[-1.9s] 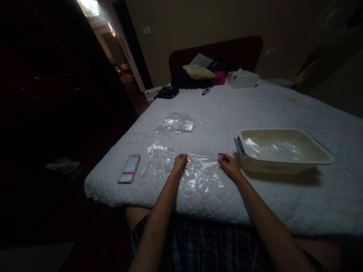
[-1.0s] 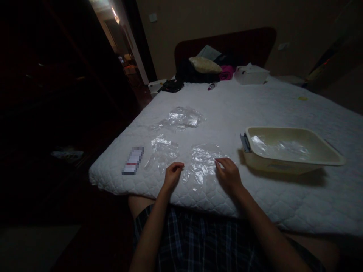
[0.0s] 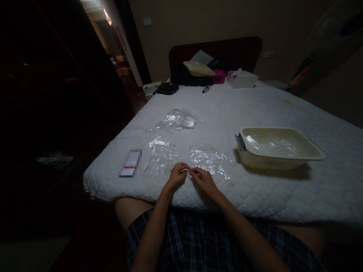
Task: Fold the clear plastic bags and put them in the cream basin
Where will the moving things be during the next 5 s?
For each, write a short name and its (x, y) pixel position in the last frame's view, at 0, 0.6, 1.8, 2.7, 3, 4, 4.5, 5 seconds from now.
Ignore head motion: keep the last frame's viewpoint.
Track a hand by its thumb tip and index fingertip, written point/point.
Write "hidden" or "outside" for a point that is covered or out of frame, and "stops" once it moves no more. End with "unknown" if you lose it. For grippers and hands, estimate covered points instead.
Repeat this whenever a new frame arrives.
left hand: (187, 171)/(191, 169) (188, 167)/(188, 170) (192, 174)/(196, 172) (191, 175)/(195, 171) (189, 176)/(194, 171) (191, 175)/(196, 170) (198, 178)/(202, 176) (199, 179)/(203, 178)
right hand: (192, 172)/(189, 172) (199, 162)/(196, 162) (200, 193)/(198, 191) (201, 172)/(197, 171) (198, 162)/(195, 161) (205, 157)/(203, 158) (210, 197)/(209, 192) (216, 189)/(210, 187)

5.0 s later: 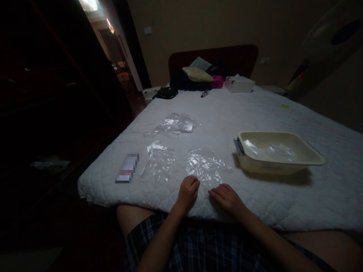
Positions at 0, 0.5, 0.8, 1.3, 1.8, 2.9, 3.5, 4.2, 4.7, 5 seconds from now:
left hand: (197, 185)/(201, 184) (198, 185)/(201, 184) (198, 184)/(201, 184) (197, 184)/(201, 183) (196, 185)/(201, 183) (200, 187)/(206, 182) (203, 188)/(209, 183) (202, 188)/(209, 183) (216, 184)/(220, 181) (232, 175)/(231, 175)
right hand: (215, 196)/(208, 194) (209, 175)/(205, 172) (207, 171)/(203, 163) (205, 172)/(203, 167) (213, 171)/(210, 169) (228, 192)/(221, 189) (213, 171)/(209, 169) (220, 167)/(216, 164) (237, 168)/(235, 164) (239, 168)/(237, 164)

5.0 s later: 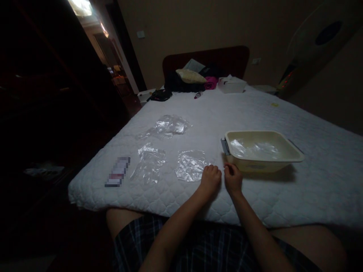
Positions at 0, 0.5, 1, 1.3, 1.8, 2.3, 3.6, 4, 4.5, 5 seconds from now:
clear plastic bag: (194, 165) (192, 163) (191, 163) (191, 163) (191, 164) (190, 164) (191, 166) (192, 167) (191, 170) (190, 171)
left hand: (220, 175)/(219, 175) (206, 164)/(207, 164) (202, 160)/(200, 162) (202, 161)/(200, 162) (200, 160)/(198, 161) (198, 162)/(197, 161) (175, 158)/(176, 158) (180, 160)/(179, 159) stops
right hand: (227, 167)/(225, 164) (218, 171)/(215, 166) (213, 172)/(210, 164) (213, 172)/(210, 163) (212, 175)/(206, 166) (212, 176)/(203, 170) (209, 158)/(209, 162) (206, 160)/(206, 159) (206, 162)/(205, 160) (208, 163)/(206, 162)

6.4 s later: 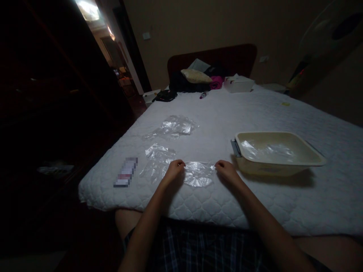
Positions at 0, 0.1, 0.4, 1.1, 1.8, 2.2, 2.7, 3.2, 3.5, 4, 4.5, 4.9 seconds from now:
clear plastic bag: (199, 173) (199, 173) (198, 173) (201, 172) (202, 175) (202, 174) (201, 177) (201, 178) (202, 178) (203, 180) (201, 180) (200, 182)
left hand: (183, 166)/(185, 166) (181, 168)/(182, 169) (182, 172)/(181, 173) (188, 173)/(187, 172) (188, 174)/(187, 170) (189, 174)/(188, 170) (188, 174)/(187, 172) (186, 174)/(186, 171) (187, 179)/(189, 170) (188, 187)/(192, 185) (192, 190)/(197, 186) (191, 197)/(197, 186)
right hand: (216, 166)/(215, 169) (217, 168)/(217, 172) (214, 172)/(216, 178) (215, 170)/(215, 173) (215, 172)/(215, 169) (215, 169)/(214, 166) (216, 171)/(216, 169) (217, 173)/(216, 172) (219, 175)/(216, 173) (221, 179)/(215, 177) (211, 186)/(206, 173) (210, 193)/(205, 178)

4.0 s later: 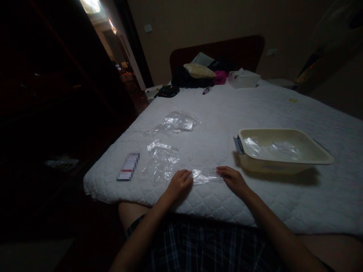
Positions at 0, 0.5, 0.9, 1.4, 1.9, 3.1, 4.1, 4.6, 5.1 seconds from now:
clear plastic bag: (204, 176) (202, 176) (201, 178) (204, 174) (204, 174) (206, 178) (203, 168) stops
left hand: (189, 183)/(193, 180) (193, 185)/(198, 182) (191, 193)/(198, 182) (191, 192)/(196, 181) (200, 199)/(204, 185) (200, 180)/(202, 174) (199, 169)/(201, 176) (198, 168)/(199, 174) (197, 167)/(198, 173)
right hand: (223, 176)/(216, 173) (212, 182)/(207, 170) (211, 189)/(206, 175) (217, 179)/(214, 171) (215, 184)/(209, 178) (215, 178)/(209, 175) (208, 166)/(211, 165) (209, 168)/(212, 168) (204, 176)/(201, 173)

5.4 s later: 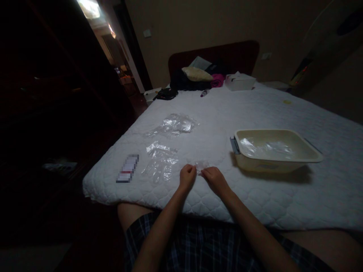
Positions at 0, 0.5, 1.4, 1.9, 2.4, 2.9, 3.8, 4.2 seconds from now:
clear plastic bag: (201, 167) (203, 177) (201, 168) (202, 167) (203, 166) (203, 167) (280, 143) (275, 147)
left hand: (195, 167)/(196, 171) (186, 163)/(193, 165) (195, 164)/(196, 164) (199, 168)/(197, 167) (201, 169)/(198, 168) (197, 166)/(197, 166) (199, 169)/(198, 170) (199, 169)/(199, 171)
right hand: (203, 175)/(201, 174) (207, 167)/(205, 170) (205, 169)/(206, 163) (208, 165)/(208, 160) (208, 166)/(207, 164) (209, 166)/(209, 164) (283, 140)/(285, 136) (284, 143)/(282, 136)

